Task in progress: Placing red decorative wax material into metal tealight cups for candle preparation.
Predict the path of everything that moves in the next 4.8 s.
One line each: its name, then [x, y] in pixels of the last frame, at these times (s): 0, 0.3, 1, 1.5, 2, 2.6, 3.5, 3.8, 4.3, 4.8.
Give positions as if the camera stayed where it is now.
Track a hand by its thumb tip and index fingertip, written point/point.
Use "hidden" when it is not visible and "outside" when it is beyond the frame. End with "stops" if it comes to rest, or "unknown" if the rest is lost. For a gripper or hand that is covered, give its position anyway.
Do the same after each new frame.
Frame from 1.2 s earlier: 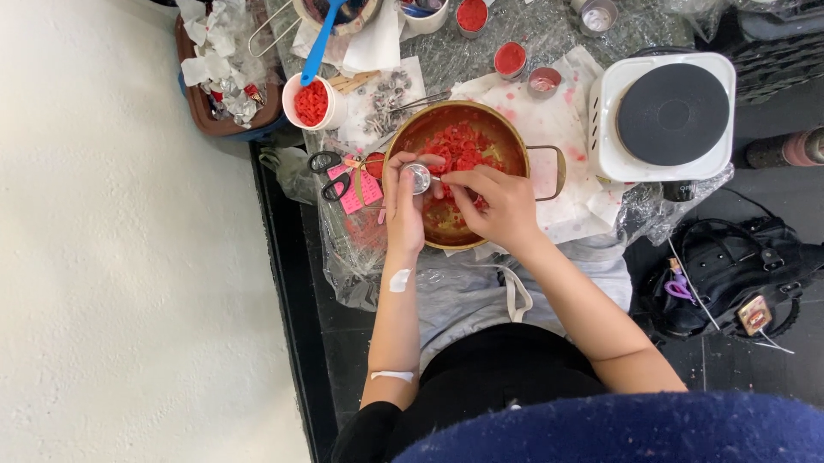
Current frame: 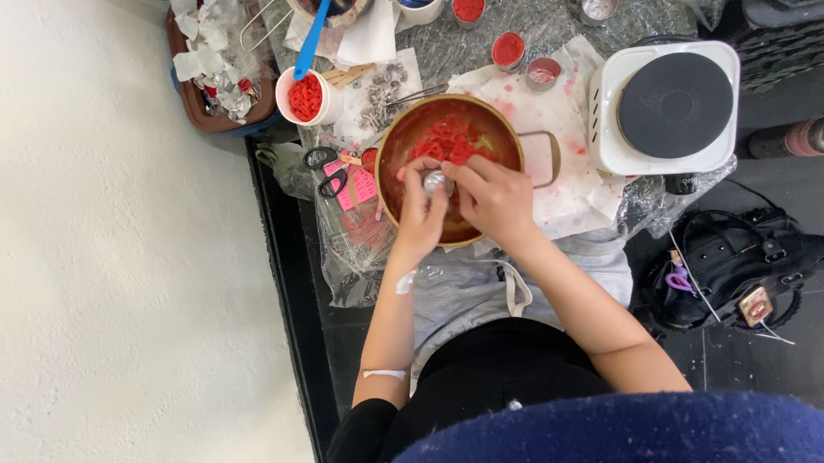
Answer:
metal tealight cup with red wax: [436, 184] [420, 177] [427, 182] [423, 183] [430, 188] [423, 187] [424, 191] stops
left hand: [439, 185]/[433, 163] [423, 178]/[416, 160] [430, 182]/[426, 164] [426, 184]/[419, 165] [434, 188]/[430, 170] [427, 187]/[420, 169] [431, 190]/[423, 175] [434, 194]/[429, 179] stops
right hand: [462, 178]/[445, 166] [458, 173]/[445, 168] [456, 179]/[445, 174] [454, 183]/[443, 179] [456, 177]/[449, 173] [454, 184]/[445, 182] [455, 185]/[447, 182] [453, 188]/[445, 184] stops

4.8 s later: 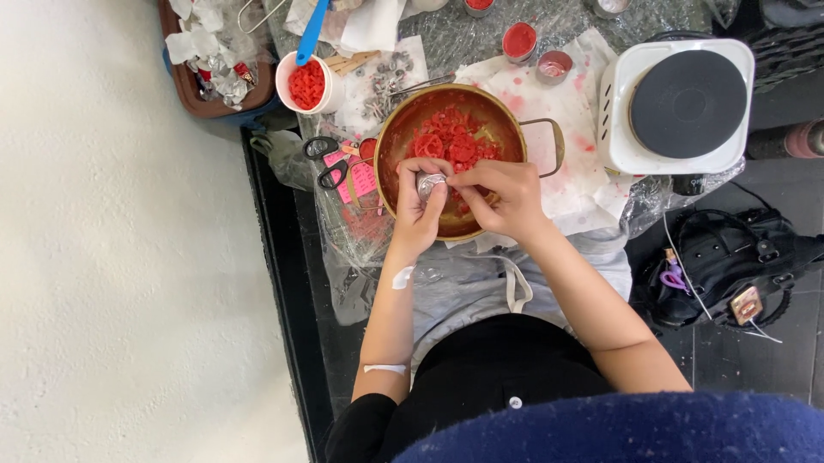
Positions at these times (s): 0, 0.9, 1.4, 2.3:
metal tealight cup with red wax: [430, 185] [428, 188] [437, 178] [442, 171]
thin metal tool: [444, 177] [445, 178] [473, 173] [478, 174]
left hand: [443, 185]/[434, 171] [447, 183]/[437, 173] [436, 191]/[440, 162] [453, 190]/[439, 155]
right hand: [462, 184]/[457, 179] [468, 179]/[458, 178] [450, 180]/[456, 160] [459, 182]/[464, 157]

